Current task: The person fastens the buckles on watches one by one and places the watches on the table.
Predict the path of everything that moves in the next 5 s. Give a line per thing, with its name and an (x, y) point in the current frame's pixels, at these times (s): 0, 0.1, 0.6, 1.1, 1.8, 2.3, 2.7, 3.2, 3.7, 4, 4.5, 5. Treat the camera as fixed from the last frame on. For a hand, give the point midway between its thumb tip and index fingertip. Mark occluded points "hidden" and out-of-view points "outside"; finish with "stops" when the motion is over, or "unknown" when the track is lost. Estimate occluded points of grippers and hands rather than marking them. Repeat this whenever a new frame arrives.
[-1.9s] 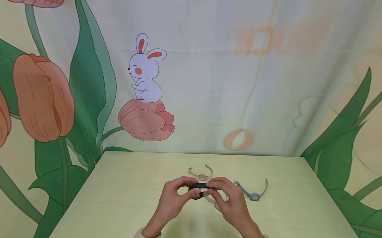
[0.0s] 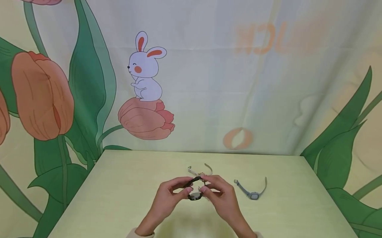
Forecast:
black wristwatch: (196, 188) (194, 188) (184, 185) (175, 184) (168, 191) (167, 194) stops
left hand: (189, 176) (187, 176) (177, 174) (168, 174) (163, 180) (162, 183) (160, 182) (160, 175) (172, 175) (182, 175) (198, 179) (203, 184)
right hand: (196, 175) (195, 175) (186, 173) (177, 173) (171, 179) (171, 183) (171, 182) (175, 176) (191, 174) (203, 175) (216, 178) (219, 184)

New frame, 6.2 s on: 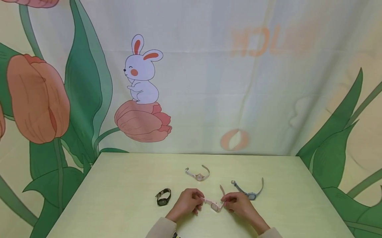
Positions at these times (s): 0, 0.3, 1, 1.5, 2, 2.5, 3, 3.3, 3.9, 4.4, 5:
pink square-faced wristwatch: (214, 206) (213, 205) (212, 200) (209, 197) (208, 192) (207, 190) (206, 187) (204, 191) (205, 192) (204, 194) (203, 196)
left hand: (199, 191) (198, 190) (196, 183) (191, 175) (189, 170) (188, 166) (187, 164) (190, 167) (194, 170) (199, 174) (197, 172)
right hand: (215, 194) (215, 194) (215, 188) (213, 182) (213, 173) (213, 169) (214, 165) (211, 167) (207, 173) (204, 175) (202, 179)

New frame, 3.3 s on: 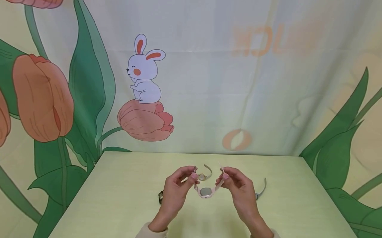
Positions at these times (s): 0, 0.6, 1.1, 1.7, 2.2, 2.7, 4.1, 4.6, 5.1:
left hand: (192, 166) (196, 169) (201, 173) (199, 172) (197, 171) (200, 174) (202, 177) stops
right hand: (213, 167) (209, 172) (206, 174) (204, 178) (204, 180) (204, 179) (203, 179) (204, 177) (206, 174)

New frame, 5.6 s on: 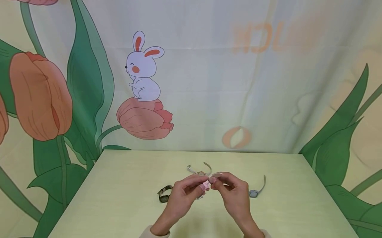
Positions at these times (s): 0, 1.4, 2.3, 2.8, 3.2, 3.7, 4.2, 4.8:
right hand: (205, 172) (203, 175) (200, 178) (202, 179) (202, 180) (200, 180) (200, 180) (204, 176)

